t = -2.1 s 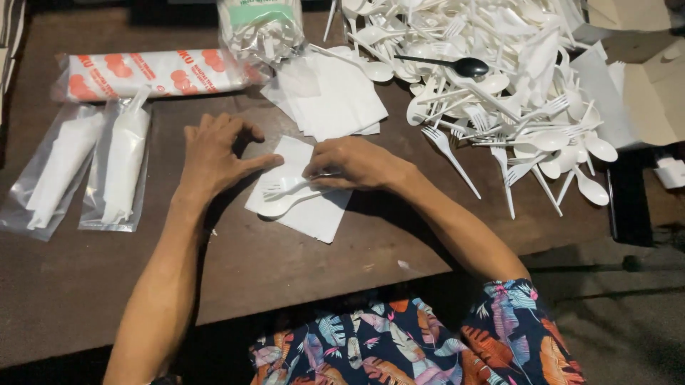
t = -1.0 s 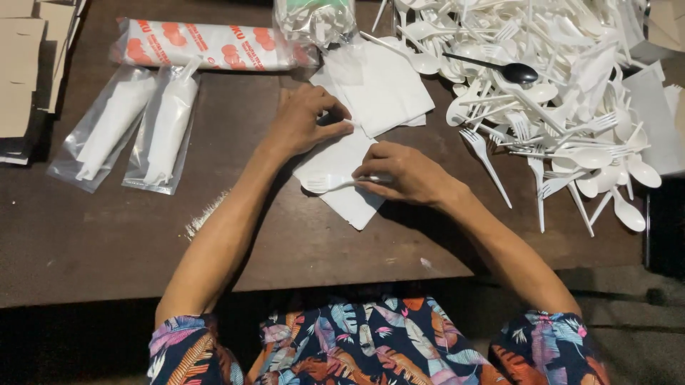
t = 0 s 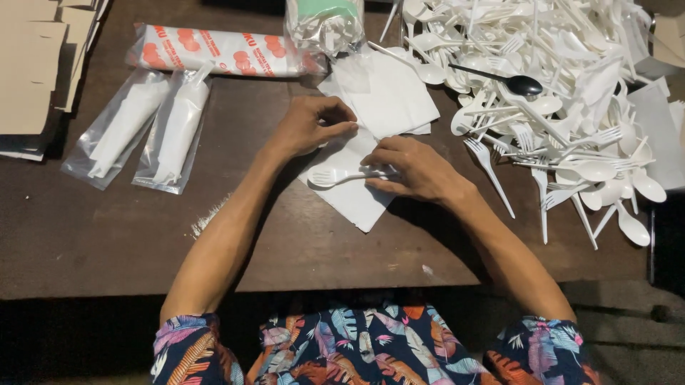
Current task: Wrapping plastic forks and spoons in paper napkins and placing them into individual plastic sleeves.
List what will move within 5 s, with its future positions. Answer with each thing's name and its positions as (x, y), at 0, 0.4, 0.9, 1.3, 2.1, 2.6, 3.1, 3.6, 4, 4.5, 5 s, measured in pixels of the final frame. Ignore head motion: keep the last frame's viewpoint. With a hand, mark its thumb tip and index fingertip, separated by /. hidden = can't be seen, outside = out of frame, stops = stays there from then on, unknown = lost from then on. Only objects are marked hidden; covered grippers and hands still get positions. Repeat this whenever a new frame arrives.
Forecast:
white plastic fork and spoon: (349, 175) (351, 174) hidden hidden hidden hidden hidden hidden hidden (340, 179) (332, 167)
white paper napkin: (351, 183) (352, 181) (362, 185) (362, 186) (357, 191) (357, 193) (359, 194) (361, 192) (360, 192) (356, 192) (348, 181)
left hand: (355, 127)/(356, 118) (365, 137)/(368, 121) (357, 175)/(368, 165) (353, 193)/(355, 195) (352, 177)/(348, 170) (348, 171)/(346, 161) (345, 165)/(348, 163) (346, 184)/(341, 168) (342, 186)/(337, 180) (334, 159)/(332, 153) (305, 114)/(319, 107)
right hand: (368, 181)/(368, 168) (396, 172)/(402, 151) (387, 173)/(386, 146) (392, 174)/(388, 153) (368, 175)/(365, 168) (362, 176)/(371, 166) (362, 169)/(373, 159) (372, 174)/(372, 168) (366, 171)/(366, 163) (363, 176)/(365, 166) (358, 176)/(355, 159)

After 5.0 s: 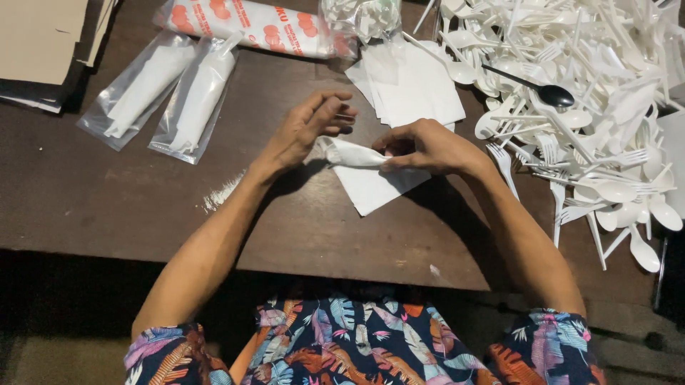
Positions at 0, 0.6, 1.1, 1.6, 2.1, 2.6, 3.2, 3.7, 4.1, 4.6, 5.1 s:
white plastic fork and spoon: (355, 157) (414, 81) (416, 73) (400, 76) (389, 74) (388, 72) (360, 52) (382, 69) (392, 79) (396, 75) (406, 92)
white paper napkin: (370, 173) (393, 106) (403, 104) (406, 105) (398, 96) (396, 100) (377, 82) (389, 88) (393, 97) (397, 97) (402, 117)
left hand: (338, 100)/(351, 94) (388, 109)/(393, 91) (398, 111)/(402, 94) (414, 108)/(403, 111) (405, 101)/(396, 105) (408, 105)/(400, 93) (393, 81)/(378, 79) (409, 102)/(393, 97) (408, 111)/(389, 99) (405, 111)/(390, 79) (405, 120)/(395, 83)
right hand: (381, 169)/(379, 152) (415, 124)/(414, 113) (408, 118)/(409, 109) (394, 127)/(404, 114) (399, 115)/(402, 112) (410, 108)/(427, 101) (400, 120)/(408, 109) (399, 121)/(409, 92) (395, 127)/(405, 96) (399, 126)/(422, 97) (394, 139)/(401, 108)

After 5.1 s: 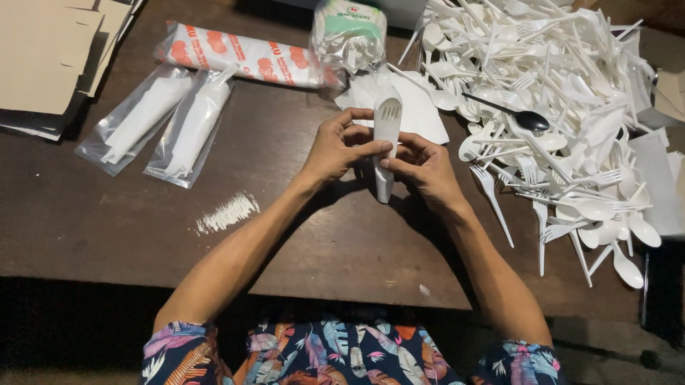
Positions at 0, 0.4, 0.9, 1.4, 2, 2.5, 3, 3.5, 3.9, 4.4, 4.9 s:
white plastic fork and spoon: (389, 122) (391, 117) (326, 71) (310, 70) (310, 69) (309, 69) (320, 68) (351, 83) (304, 49) (403, 106) (444, 96)
white paper napkin: (385, 144) (385, 143) (325, 97) (312, 98) (312, 98) (313, 99) (323, 101) (346, 118) (312, 90) (394, 130) (430, 123)
clear plastic sleeve: hidden hidden hidden hidden (352, 96) (389, 113) (415, 132) (382, 173) (352, 169) (353, 173) (371, 168)
left hand: (388, 148)/(378, 114) (388, 144)/(375, 112) (327, 98)/(309, 77) (311, 96)/(295, 75) (312, 94)/(293, 69) (310, 93)/(295, 70) (322, 99)/(310, 70) (345, 119)/(337, 86) (306, 90)/(294, 53) (400, 136)/(387, 100) (422, 118)/(410, 85)
right hand: (378, 165)/(385, 136) (381, 161)/(386, 133) (362, 106)/(361, 103) (330, 78)/(337, 83) (344, 89)/(352, 98) (418, 111)/(429, 115) (462, 127)/(460, 118) (403, 155)/(398, 145) (387, 138)/(389, 133) (406, 145)/(404, 123) (420, 132)/(428, 113)

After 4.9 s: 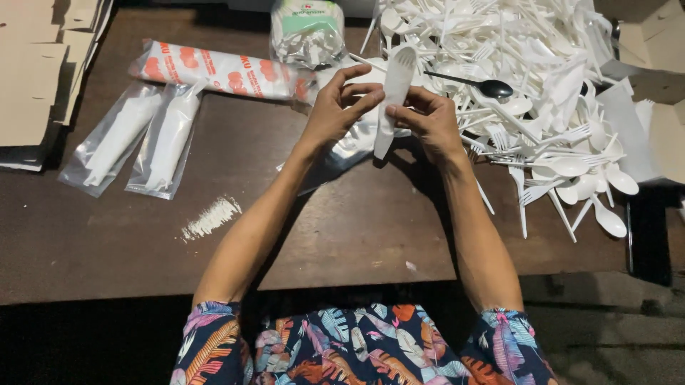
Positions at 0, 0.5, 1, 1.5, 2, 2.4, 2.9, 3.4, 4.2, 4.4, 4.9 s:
white plastic fork and spoon: (402, 72) (446, 56) (452, 54) (464, 46) (475, 42) (467, 46) (456, 51) (451, 54) (432, 64) (431, 66) (431, 77)
white paper napkin: (394, 99) (428, 82) (434, 78) (440, 75) (445, 66) (437, 69) (430, 72) (425, 76) (410, 81) (410, 83) (403, 94)
clear plastic sleeve: (345, 152) (343, 152) (358, 145) (348, 143) (338, 160) (336, 162) (332, 152) stops
left hand: (383, 95)/(369, 66) (364, 125)/(360, 114) (372, 114)/(363, 92) (368, 106)/(366, 101) (372, 116)/(362, 91) (372, 119)/(362, 93) (368, 107)/(359, 91) (366, 105)/(362, 91) (376, 116)/(369, 88) stops
right hand: (385, 109)/(392, 90) (415, 85)/(425, 78) (423, 85)/(429, 80) (433, 78)/(438, 71) (435, 74)/(444, 65) (425, 77)/(438, 62) (418, 84)/(430, 70) (413, 87)/(424, 79) (396, 94)/(408, 80) (394, 92)/(407, 78) (425, 73)/(428, 82)

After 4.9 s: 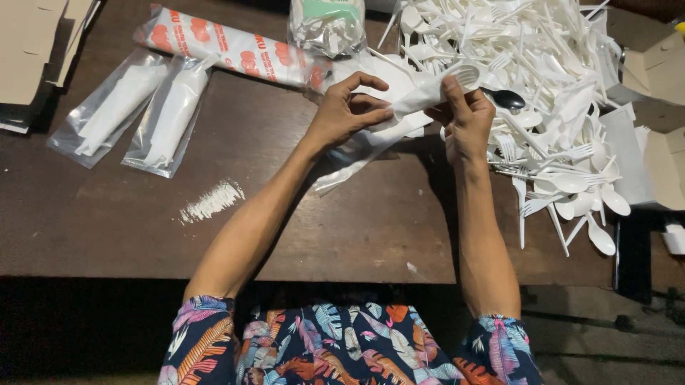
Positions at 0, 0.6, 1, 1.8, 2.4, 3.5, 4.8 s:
white plastic fork and spoon: (452, 82) (441, 85) (430, 91) (409, 101) (407, 97) (393, 109) (403, 110)
white paper napkin: (422, 96) (415, 98) (405, 104) (386, 118) (385, 112) (374, 122) (381, 125)
clear plastic sleeve: (353, 148) (352, 148) (356, 145) (364, 141) (366, 133) (366, 135) (374, 135)
left hand: (391, 114)/(388, 84) (391, 117)/(385, 88) (393, 117)/(384, 86) (390, 106)/(379, 78) (384, 128)/(381, 101) (392, 134)/(389, 111) (389, 133)/(390, 115)
right hand: (448, 77)/(447, 87) (450, 77)/(449, 82) (436, 84)/(438, 88) (401, 107)/(416, 94) (417, 93)/(424, 88) (404, 104)/(408, 101) (422, 91)/(427, 81)

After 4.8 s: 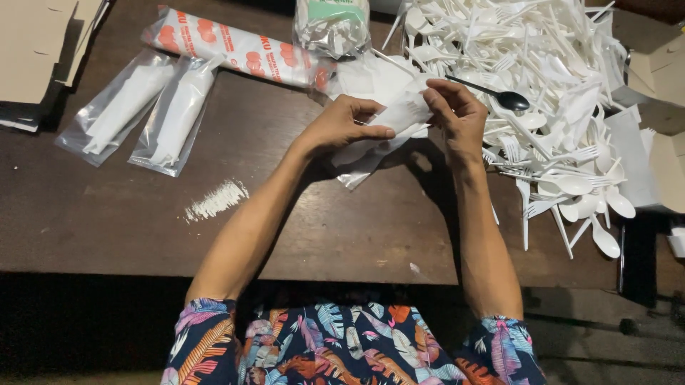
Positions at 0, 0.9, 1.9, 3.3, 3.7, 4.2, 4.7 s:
white plastic fork and spoon: (407, 111) (399, 110) (293, 42) (347, 87) (354, 92) (358, 98) (353, 107)
white paper napkin: (385, 125) (378, 125) (284, 72) (327, 103) (334, 108) (337, 114) (334, 122)
clear plastic sleeve: (378, 136) (371, 134) (284, 72) (328, 105) (331, 114) (333, 118) (331, 123)
thin paper-wrapped toothpick: hidden hidden hidden (404, 30) (393, 46) (365, 61) (356, 79)
left hand: (393, 134)/(394, 116) (382, 119)/(386, 120) (278, 62)/(279, 58) (332, 111)/(329, 90) (336, 113)/(333, 94) (338, 119)/(336, 99) (341, 120)/(339, 104)
right hand: (427, 92)/(432, 82) (411, 102)/(419, 93) (365, 75)/(355, 69) (417, 22)/(428, 4) (407, 37)/(414, 23) (375, 53)/(387, 42) (374, 73)/(374, 59)

